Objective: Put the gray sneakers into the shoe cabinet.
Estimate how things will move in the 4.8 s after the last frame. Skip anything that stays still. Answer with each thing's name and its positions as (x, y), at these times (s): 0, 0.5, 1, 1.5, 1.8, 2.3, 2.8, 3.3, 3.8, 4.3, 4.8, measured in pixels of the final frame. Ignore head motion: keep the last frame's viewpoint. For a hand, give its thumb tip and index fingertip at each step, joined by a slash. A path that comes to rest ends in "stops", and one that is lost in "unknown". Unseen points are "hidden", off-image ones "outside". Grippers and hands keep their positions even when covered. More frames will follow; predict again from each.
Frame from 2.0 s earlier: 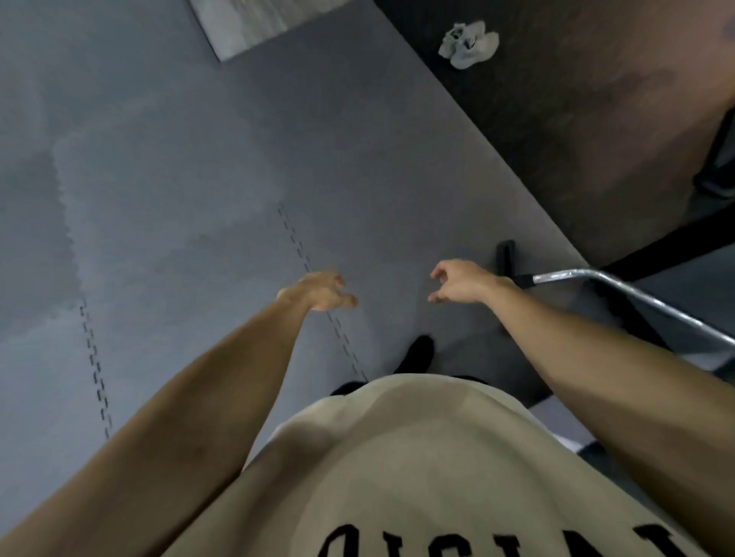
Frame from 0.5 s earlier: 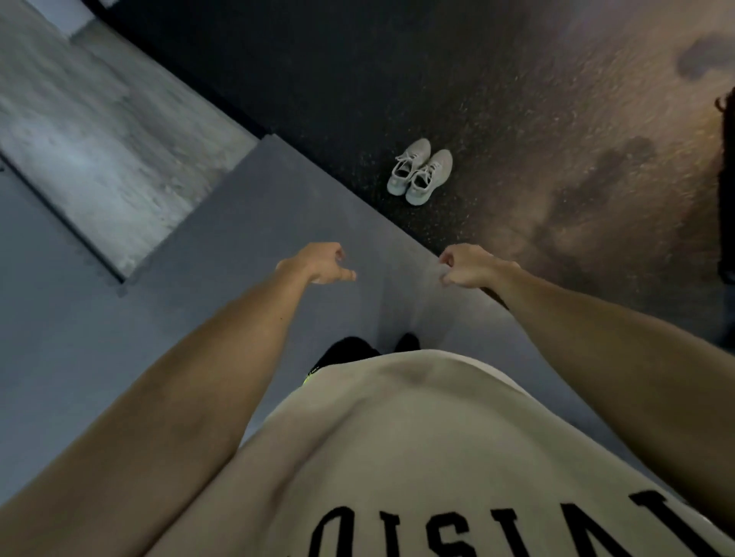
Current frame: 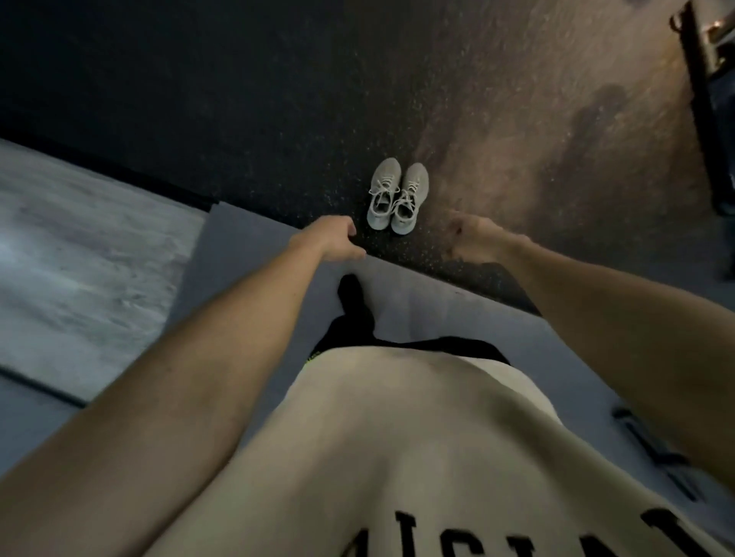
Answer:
gray lace-up sneaker: (384, 193) (384, 193) (385, 187) (387, 180) (390, 138) (391, 67) (476, 104) (689, 393) outside outside outside
gray lace-up sneaker: (410, 199) (410, 199) (412, 193) (414, 189) (426, 149) (451, 86) (535, 150) (712, 486) outside outside outside
left hand: (368, 255)/(353, 233) (375, 199)/(371, 186) (382, 220)/(382, 215) (378, 202)/(382, 204) (382, 167)/(386, 171) (365, 123)/(372, 132) (420, 163)/(429, 173) (593, 427)/(597, 439) outside outside outside
right hand: (444, 255)/(447, 234) (414, 201)/(422, 191) (398, 225)/(403, 218) (398, 207)/(399, 210) (408, 176)/(408, 179) (406, 137)/(414, 144) (465, 204)/(465, 209) (617, 513)/(611, 506) outside outside outside

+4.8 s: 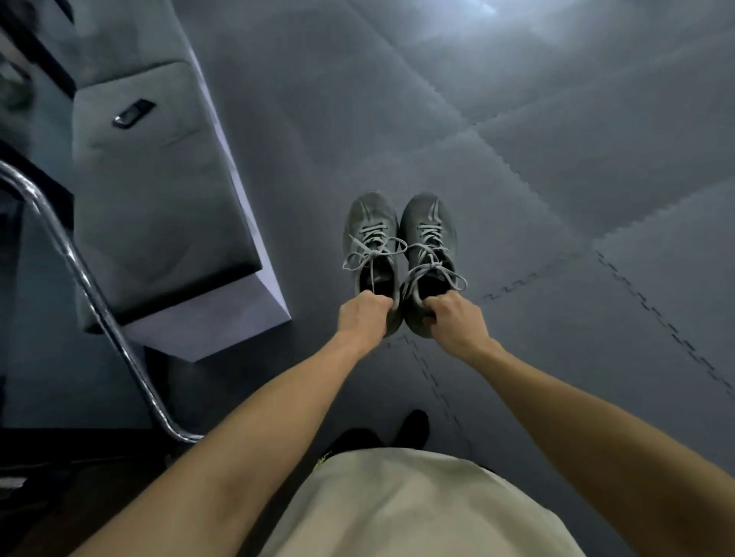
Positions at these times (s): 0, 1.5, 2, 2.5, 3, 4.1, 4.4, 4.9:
gray lace-up sneaker: (372, 255) outside outside outside outside (229, 54) (228, 98) (206, 123)
gray lace-up sneaker: (428, 257) outside outside outside outside (224, 41) (224, 85) (204, 111)
left hand: (378, 317)/(387, 310) (372, 3)/(376, 4) outside outside outside (251, 52)/(251, 49) (246, 95)/(247, 97) (223, 125)/(221, 125)
right hand: (433, 315)/(427, 312) outside outside outside outside (243, 38)/(244, 43) (240, 84)/(241, 86) (218, 112)/(217, 115)

